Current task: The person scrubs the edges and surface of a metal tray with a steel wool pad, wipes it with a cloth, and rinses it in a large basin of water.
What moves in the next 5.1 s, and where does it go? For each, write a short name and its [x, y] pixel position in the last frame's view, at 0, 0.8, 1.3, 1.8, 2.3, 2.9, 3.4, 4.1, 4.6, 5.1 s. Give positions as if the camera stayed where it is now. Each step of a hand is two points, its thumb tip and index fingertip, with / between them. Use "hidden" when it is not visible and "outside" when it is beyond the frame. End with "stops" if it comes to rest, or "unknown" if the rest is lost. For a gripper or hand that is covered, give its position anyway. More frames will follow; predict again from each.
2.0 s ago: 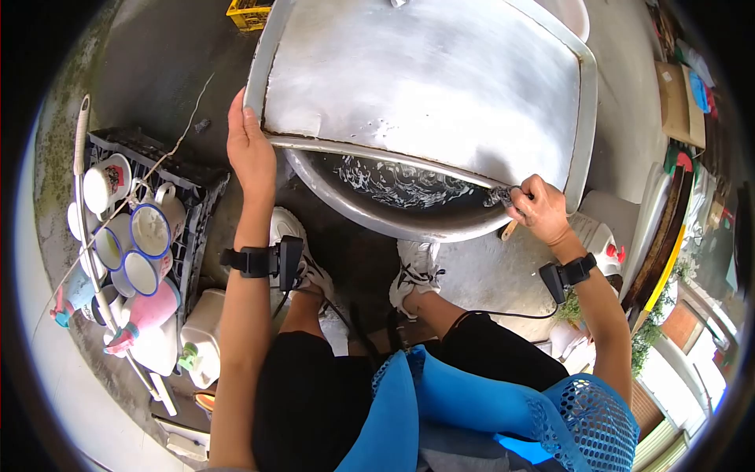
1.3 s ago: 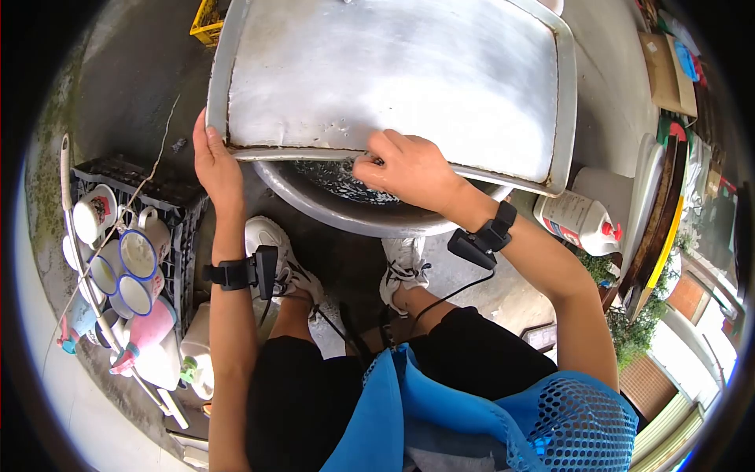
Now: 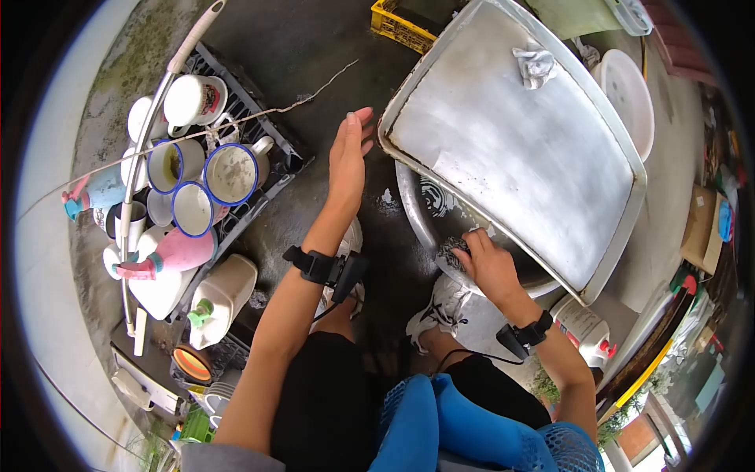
steel wool pad: [455, 249] [444, 232] [467, 173] [469, 241] [466, 204] [458, 146] [422, 96] [414, 102] [429, 80] [439, 71]
left hand: [349, 113]/[370, 110] [395, 147]/[396, 129] [460, 171]/[458, 148] [473, 218]/[471, 212] [451, 225]/[462, 208] [449, 162]/[466, 135] [431, 114]/[431, 76] [394, 116]/[426, 108] [415, 76]/[441, 74] [423, 70]/[450, 65]
right hand: [450, 255]/[463, 245] [447, 226]/[455, 217] [483, 192]/[478, 173] [483, 242]/[476, 233] [469, 235]/[470, 227] [478, 246]/[472, 244] [447, 196]/[464, 178] [460, 195]/[462, 183] [459, 194]/[460, 180] [450, 193]/[460, 181]

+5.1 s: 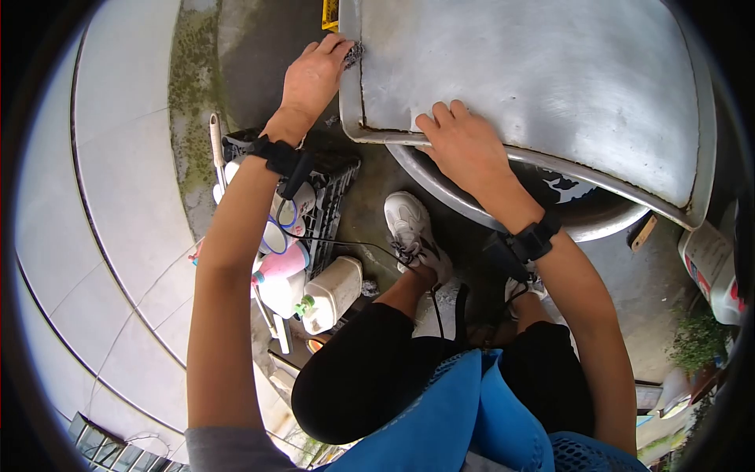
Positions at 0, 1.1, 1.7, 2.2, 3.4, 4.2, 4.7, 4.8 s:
steel wool pad: [350, 54] [364, 122] [391, 102] [364, 107] [356, 121] [354, 106] [354, 100] [352, 115]
left hand: [339, 64]/[352, 43] [357, 129]/[370, 113] [364, 112]/[377, 85] [327, 140]/[331, 135] [346, 137]/[346, 128] [348, 140]/[346, 132] stops
right hand: [430, 144]/[433, 128] [413, 149]/[429, 126] [390, 110]/[396, 90] [354, 109]/[364, 92] [351, 119]/[354, 109] [354, 104]/[355, 95] [355, 97]/[355, 88] [353, 109]/[350, 102]

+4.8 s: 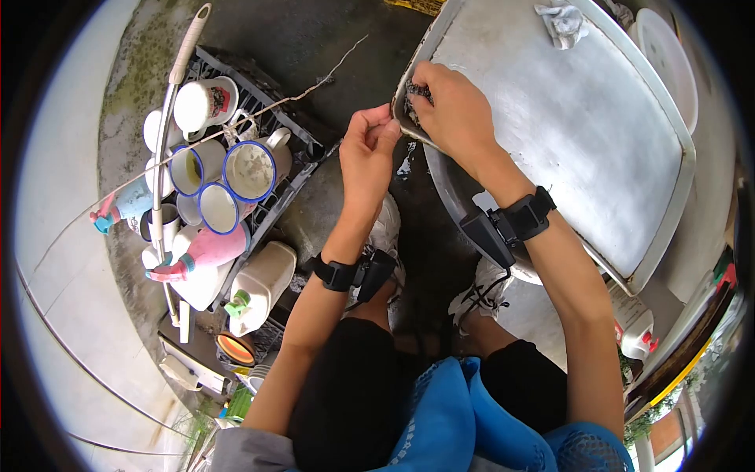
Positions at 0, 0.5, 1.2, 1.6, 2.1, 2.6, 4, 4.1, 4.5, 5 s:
steel wool pad: [416, 98] [407, 114] [427, 114] [453, 107] [442, 149] [396, 138] [305, 149] [279, 175] [272, 224] hidden
white cloth: [562, 26] [562, 26] [562, 26] [562, 26] [562, 26] [562, 26] [459, 30] [444, 43] [485, 108] [484, 217]
left hand: [396, 125]/[392, 111] [394, 125]/[390, 111] [395, 122]/[393, 110] [382, 113]/[375, 92] [453, 134]/[457, 106] [398, 111]/[412, 100] [280, 135]/[280, 125] [250, 164]/[244, 155] [272, 226]/[241, 218] [333, 225]/[323, 203]
right hand: [422, 92]/[425, 83] [411, 115]/[410, 107] [444, 121]/[433, 119] [467, 100]/[466, 89] [518, 201]/[507, 177] [505, 206]/[502, 208] [486, 22]/[481, 18] [478, 35]/[475, 26] [518, 120]/[512, 101] [505, 238]/[506, 215]

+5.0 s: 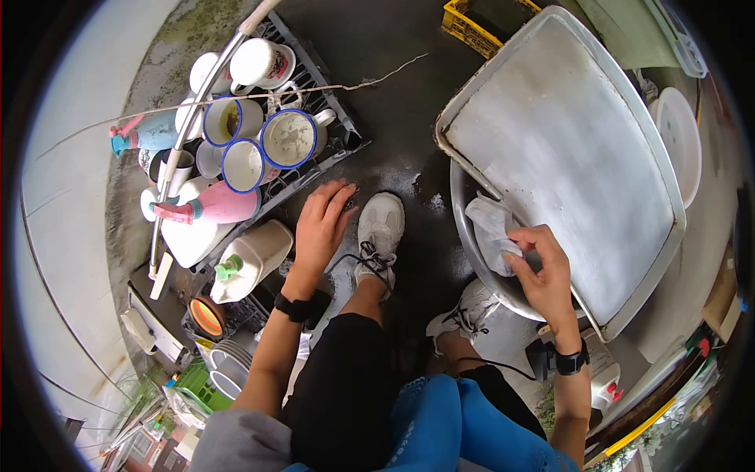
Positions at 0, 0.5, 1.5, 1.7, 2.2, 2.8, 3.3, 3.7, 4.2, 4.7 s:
large metal tray: [566, 168] [566, 168] [566, 168] [566, 168] [578, 173] [633, 159] [667, 92] [662, 34] [669, 82] [685, 235]
white cloth: [494, 234] [495, 233] [489, 235] [485, 230] [440, 122] [479, 143] [515, 158] [524, 157] [517, 171] [549, 261]
left hand: [350, 213]/[350, 188] [412, 208]/[422, 193] [497, 221]/[495, 213] [492, 213]/[488, 212] [466, 112]/[435, 94] [482, 114]/[467, 110] [499, 129]/[484, 100] [506, 134]/[489, 100] [499, 145]/[479, 108] [549, 241]/[542, 196]
right hand: [508, 256]/[514, 236] [508, 258]/[518, 238] [531, 243]/[517, 233] [530, 247]/[518, 238] [581, 265]/[569, 253] [660, 273]/[647, 257] unknown

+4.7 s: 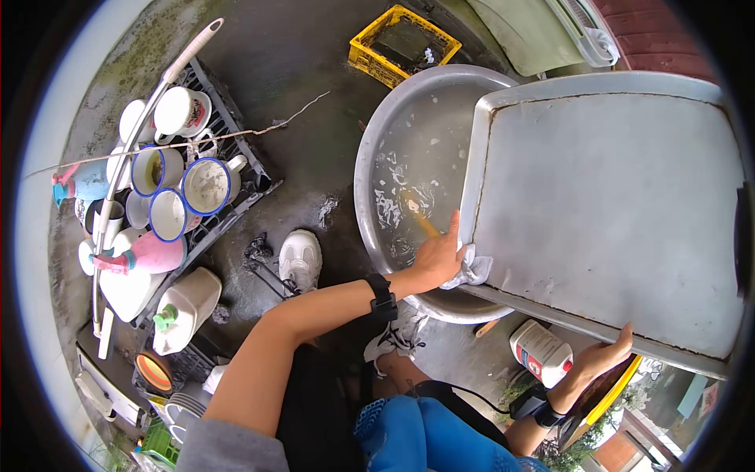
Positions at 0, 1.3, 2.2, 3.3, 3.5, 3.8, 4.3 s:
large metal tray: [602, 212] [511, 223] [528, 223] [599, 209] [578, 195] [528, 176] [477, 186]
steel wool pad: [257, 250] hidden [417, 216] [502, 232] [479, 221] [402, 170] [371, 172]
white cloth: [470, 268] [314, 176] stops
left hand: [462, 249]/[450, 209] [290, 215]/[293, 200] [433, 217]/[423, 202] [512, 231]/[507, 231] [487, 218]/[481, 220] [415, 170]/[398, 154] [384, 176]/[361, 153]
right hand: [612, 334]/[629, 324] [560, 300]/[552, 293] [558, 294]/[551, 288] [620, 346]/[641, 354] [625, 335]/[643, 338] [586, 299]/[579, 290] [510, 285]/[507, 275]

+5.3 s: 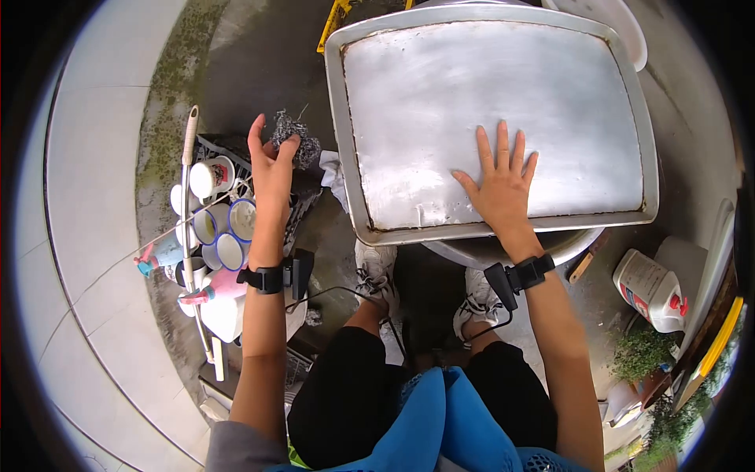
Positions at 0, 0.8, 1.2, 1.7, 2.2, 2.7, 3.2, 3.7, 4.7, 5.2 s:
steel wool pad: [295, 140] [334, 74] [337, 60] [344, 78] [347, 89] [348, 124] [340, 120] [342, 95] [346, 150] [407, 171]
left hand: [294, 138]/[274, 123] [359, 79]/[318, 81] [351, 64]/[313, 42] [345, 83]/[326, 49] [361, 97]/[345, 77] [359, 129]/[354, 116] [348, 126]/[350, 112] [351, 101]/[343, 89] [342, 138]/[342, 132] [307, 175]/[306, 164]

